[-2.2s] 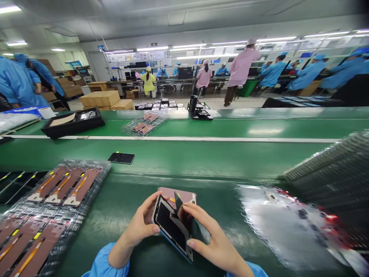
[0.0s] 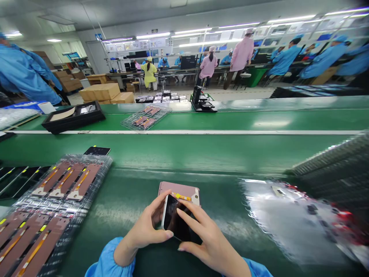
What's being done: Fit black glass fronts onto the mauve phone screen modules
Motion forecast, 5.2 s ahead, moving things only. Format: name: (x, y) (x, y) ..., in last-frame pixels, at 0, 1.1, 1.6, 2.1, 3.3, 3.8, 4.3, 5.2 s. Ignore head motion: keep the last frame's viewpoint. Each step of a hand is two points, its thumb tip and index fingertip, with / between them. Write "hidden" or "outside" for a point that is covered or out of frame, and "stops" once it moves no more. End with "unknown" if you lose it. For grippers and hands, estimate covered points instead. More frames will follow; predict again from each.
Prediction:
mauve screen module with black glass front: (180, 221) (178, 210) (191, 189) (185, 187) (102, 176) stops
black and silver phone frame: (178, 221) (178, 211) (191, 189) (186, 188) (102, 177) stops
mauve screen module with black glass front: (84, 182) (84, 182) (84, 182) (84, 182) (83, 181) (115, 177) (184, 224) (193, 234)
left hand: (170, 236)/(170, 192) (158, 181)/(171, 180) (182, 221)/(178, 233) (182, 221)/(180, 236) (91, 177)/(85, 174) (117, 176)/(121, 177) (182, 221)/(187, 216) (190, 223)/(191, 222)
right hand: (180, 247)/(178, 210) (191, 219)/(181, 216) (202, 208)/(193, 201) (198, 211)/(191, 198) unknown

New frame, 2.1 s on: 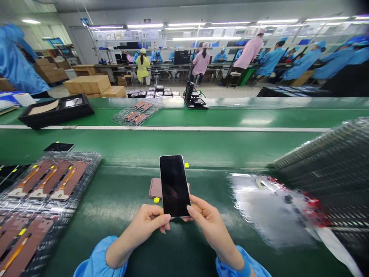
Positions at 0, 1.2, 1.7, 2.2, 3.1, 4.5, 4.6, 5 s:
mauve screen module with black glass front: (175, 185) (80, 177) stops
black and silver phone frame: (175, 186) (81, 178) stops
mauve screen module with black glass front: (72, 179) (65, 182) (98, 177) (173, 221) (183, 231) (175, 202) (174, 200) (198, 208)
clear protective film: hidden hidden hidden hidden hidden (289, 204) (274, 199) hidden
left hand: (172, 217)/(170, 232) (77, 176)/(70, 173) (105, 174)/(110, 175) (172, 216)/(178, 211) (180, 219)/(182, 217) unknown

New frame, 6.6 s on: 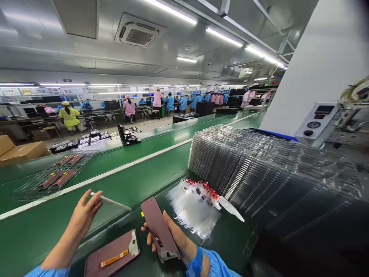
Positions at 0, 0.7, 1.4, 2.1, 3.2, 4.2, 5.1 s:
mauve screen module with black glass front: (160, 229) (124, 268) outside outside outside outside outside
black and silver phone frame: (113, 202) outside outside outside outside outside outside
left hand: (101, 194)/(97, 189) outside/(91, 270) outside/(90, 273) outside/(100, 269) outside/(102, 269) outside/(100, 273) outside/(102, 271)
right hand: (165, 209)/(144, 227) outside/(127, 249) outside/(119, 276) outside outside outside outside

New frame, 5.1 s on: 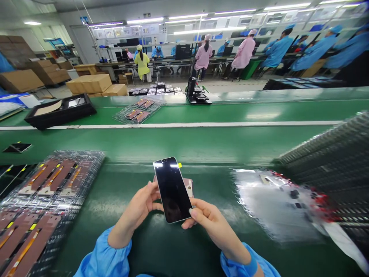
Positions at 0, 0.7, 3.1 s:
mauve screen module with black glass front: (172, 189) (181, 180) (118, 150)
black and silver phone frame: (172, 190) (181, 181) (118, 151)
mauve screen module with black glass front: (56, 177) (56, 177) (174, 216)
left hand: (155, 183)/(170, 184) (176, 208)/(170, 219) (172, 210)/(175, 208)
right hand: (189, 210)/(179, 203) (197, 201)/(186, 198) (195, 204)/(186, 197)

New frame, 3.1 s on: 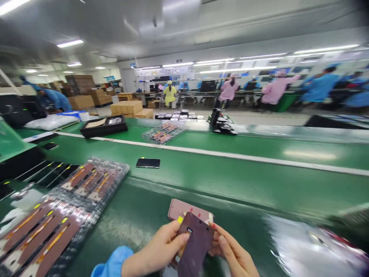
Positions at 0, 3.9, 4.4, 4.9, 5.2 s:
mauve screen module with black glass front: (193, 244) (214, 218) (249, 219) (250, 223) (253, 223)
right hand: (218, 238)/(207, 228) (220, 206)/(194, 209) (250, 199)/(228, 196) (249, 203)/(231, 199) (262, 208)/(243, 202)

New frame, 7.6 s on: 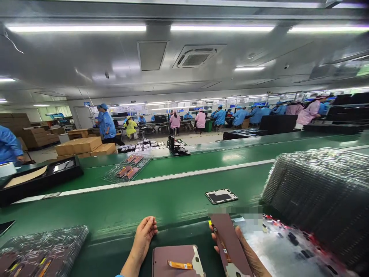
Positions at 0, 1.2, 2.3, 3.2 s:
mauve screen module with black glass front: (231, 246) (228, 246) (227, 239) (197, 271)
black and silver phone frame: (221, 196) (221, 196) (210, 192) outside
left hand: (153, 219)/(154, 220) (157, 218)/(157, 220) (165, 192)/(158, 186) outside/(168, 249)
right hand: (232, 228)/(216, 229) (228, 226)/(213, 228) (231, 219)/(216, 220) outside/(193, 263)

